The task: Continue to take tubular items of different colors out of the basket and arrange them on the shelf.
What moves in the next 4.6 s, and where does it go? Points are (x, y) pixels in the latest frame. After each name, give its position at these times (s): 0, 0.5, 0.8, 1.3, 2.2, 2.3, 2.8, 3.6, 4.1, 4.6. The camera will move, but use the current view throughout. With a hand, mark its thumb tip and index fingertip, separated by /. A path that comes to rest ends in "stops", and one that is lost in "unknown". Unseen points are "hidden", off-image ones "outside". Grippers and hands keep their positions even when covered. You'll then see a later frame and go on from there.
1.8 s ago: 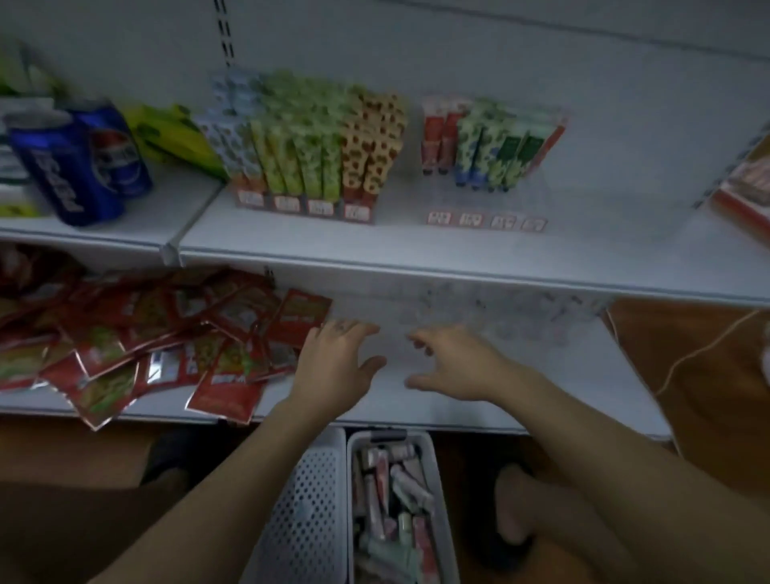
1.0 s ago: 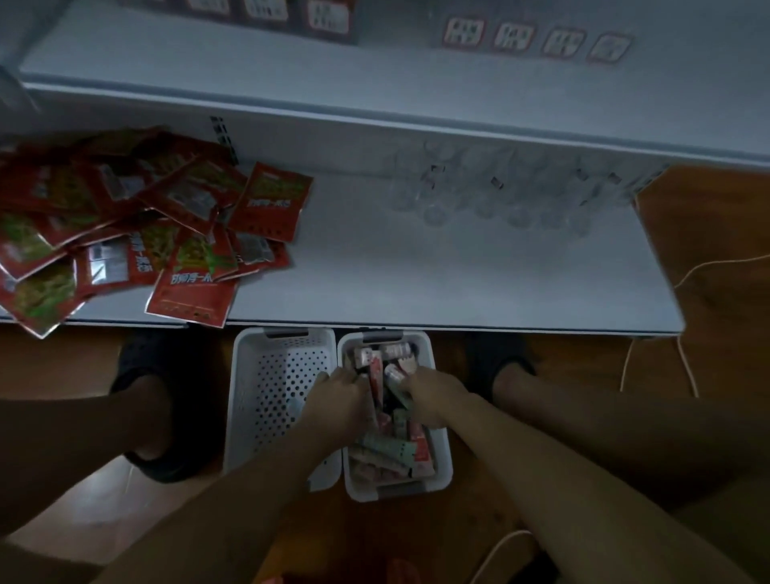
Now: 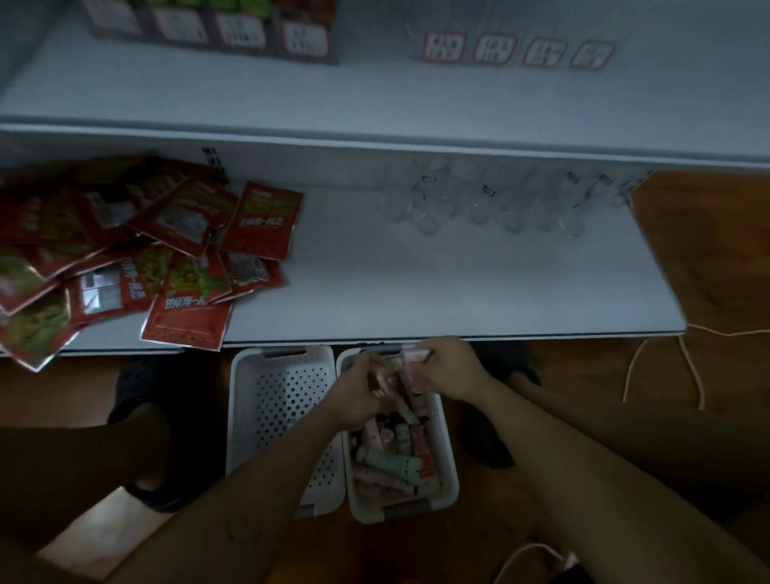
pink hand cream tube: (390, 388) (366, 331) (358, 211) outside outside outside outside outside outside outside
pink hand cream tube: (416, 367) (407, 308) (400, 218) outside outside outside outside outside outside outside
left hand: (402, 401)/(387, 368) (384, 335)/(371, 338) (402, 183)/(376, 191) outside outside outside outside outside outside outside
right hand: (407, 368)/(412, 369) (401, 301)/(405, 303) (387, 193)/(400, 193) outside outside outside outside outside outside outside

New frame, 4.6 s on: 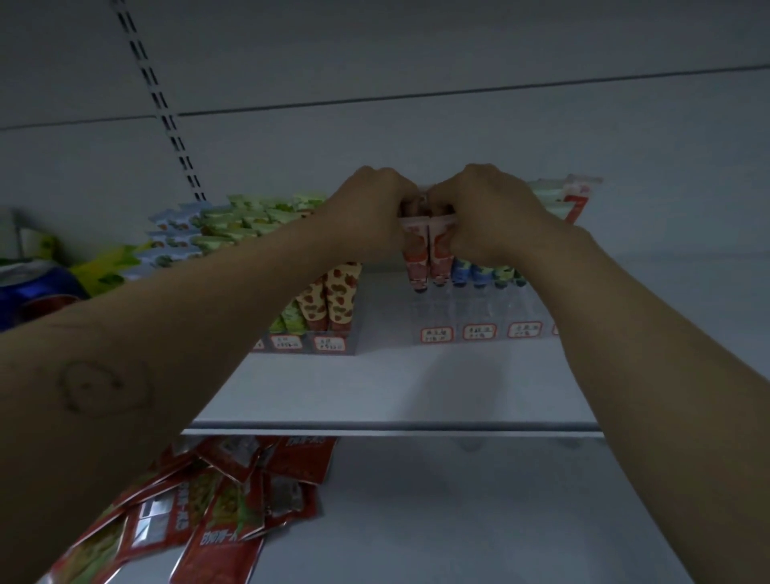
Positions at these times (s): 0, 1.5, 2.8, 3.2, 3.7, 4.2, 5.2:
pink hand cream tube: (415, 252) (416, 252) (432, 234) stops
left hand: (419, 239)/(404, 231) (417, 241)/(403, 233) (424, 420)/(408, 333) outside/(392, 557) outside outside outside
right hand: (451, 230)/(447, 227) (452, 228)/(435, 228) (432, 446)/(458, 295) outside/(459, 542) outside outside outside

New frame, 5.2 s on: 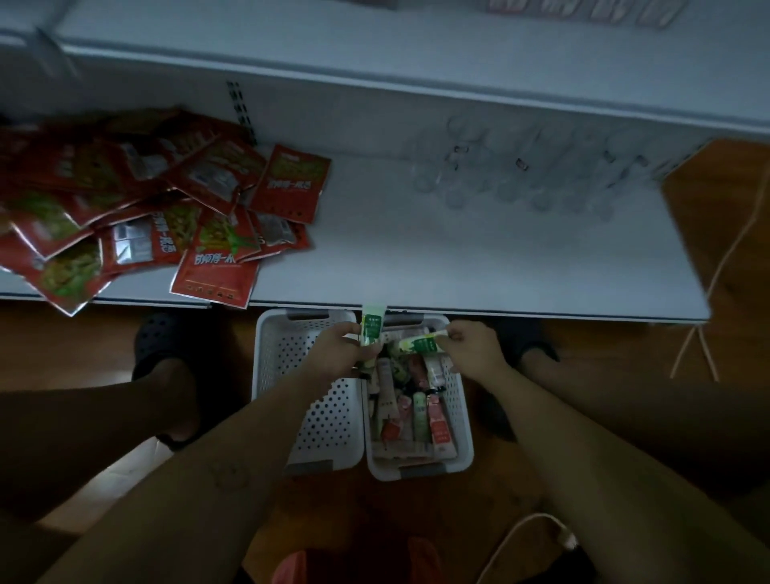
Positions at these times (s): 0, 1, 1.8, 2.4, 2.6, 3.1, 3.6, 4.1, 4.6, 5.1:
green hand cream tube: (371, 334) outside outside outside outside outside outside outside outside outside
green hand cream tube: (422, 344) (584, 1) outside outside outside outside outside outside outside outside
left hand: (380, 348)/(370, 342) outside outside outside outside outside outside outside outside outside
right hand: (438, 339)/(447, 353) outside outside outside outside outside outside outside outside outside

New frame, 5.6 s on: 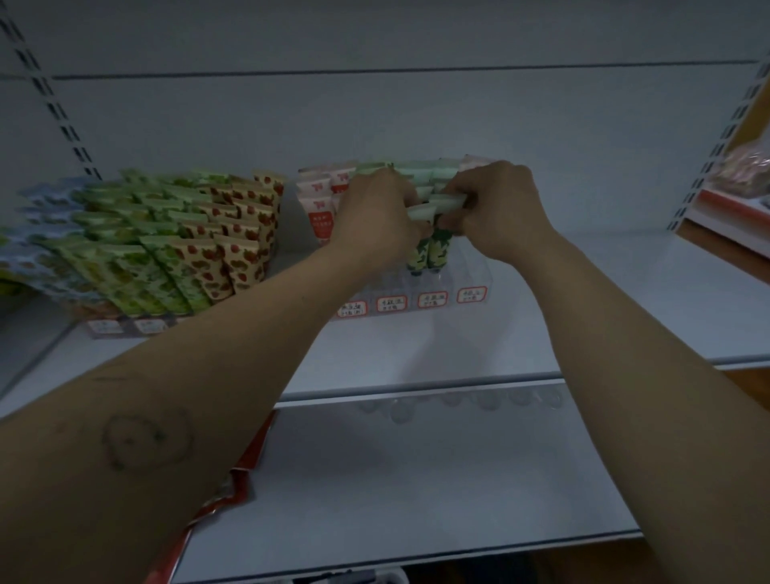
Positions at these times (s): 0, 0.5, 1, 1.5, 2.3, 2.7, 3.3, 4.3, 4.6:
left hand: (428, 221)/(420, 217) (428, 220)/(417, 214) (424, 220)/(411, 207) (427, 223)/(414, 208) (425, 223)/(410, 213) (427, 225)/(410, 215) (395, 244)/(393, 204) outside outside
right hand: (442, 218)/(440, 199) (441, 219)/(438, 201) (445, 219)/(436, 203) (450, 211)/(440, 204) (445, 208)/(442, 191) (446, 212)/(441, 191) (450, 248)/(459, 172) outside outside

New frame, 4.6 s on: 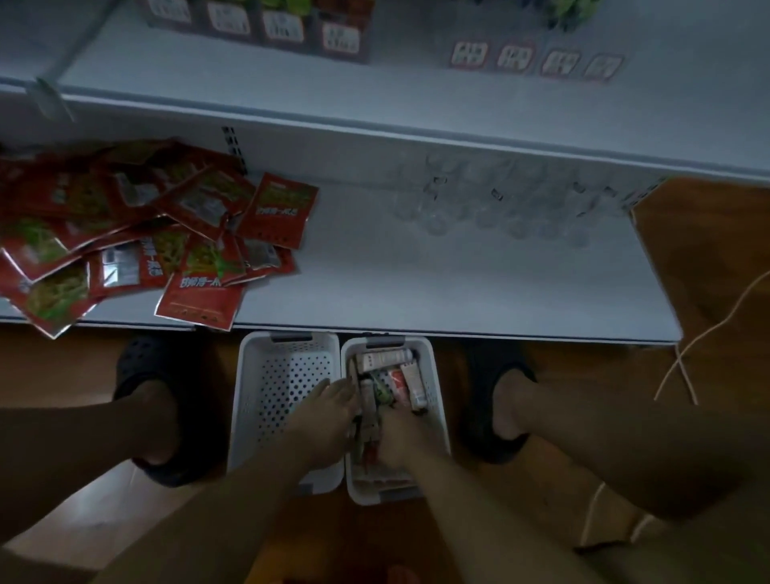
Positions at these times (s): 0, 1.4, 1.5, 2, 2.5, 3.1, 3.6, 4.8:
pink hand cream tube: (368, 403) (368, 360) (363, 357) (396, 233) outside outside outside outside
pink hand cream tube: hidden (397, 375) (403, 361) (456, 239) outside outside outside outside
left hand: (357, 432)/(364, 382) (379, 359)/(376, 355) (373, 351)/(370, 349) (405, 213)/(414, 215) outside/(563, 23) outside outside outside
right hand: (375, 441)/(374, 433) (390, 386)/(396, 379) (397, 374)/(393, 361) (450, 232)/(439, 238) outside outside outside outside

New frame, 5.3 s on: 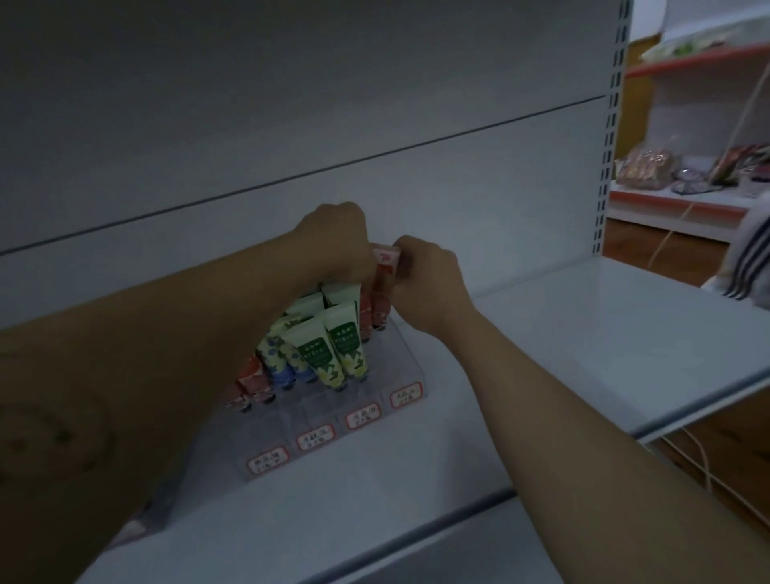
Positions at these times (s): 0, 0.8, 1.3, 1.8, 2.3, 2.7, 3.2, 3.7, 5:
pink hand cream tube: (366, 307) (360, 304) (357, 300) (360, 299) (349, 281) (349, 281) hidden hidden hidden
left hand: (359, 268)/(344, 258) (357, 276)/(349, 278) (355, 277)/(347, 276) (361, 271)/(354, 266) (323, 313)/(323, 263) outside/(227, 522) outside outside outside
right hand: (388, 270)/(397, 279) (382, 267)/(380, 276) (390, 272)/(383, 278) (387, 275)/(383, 277) (373, 330)/(399, 234) outside/(305, 421) outside outside outside

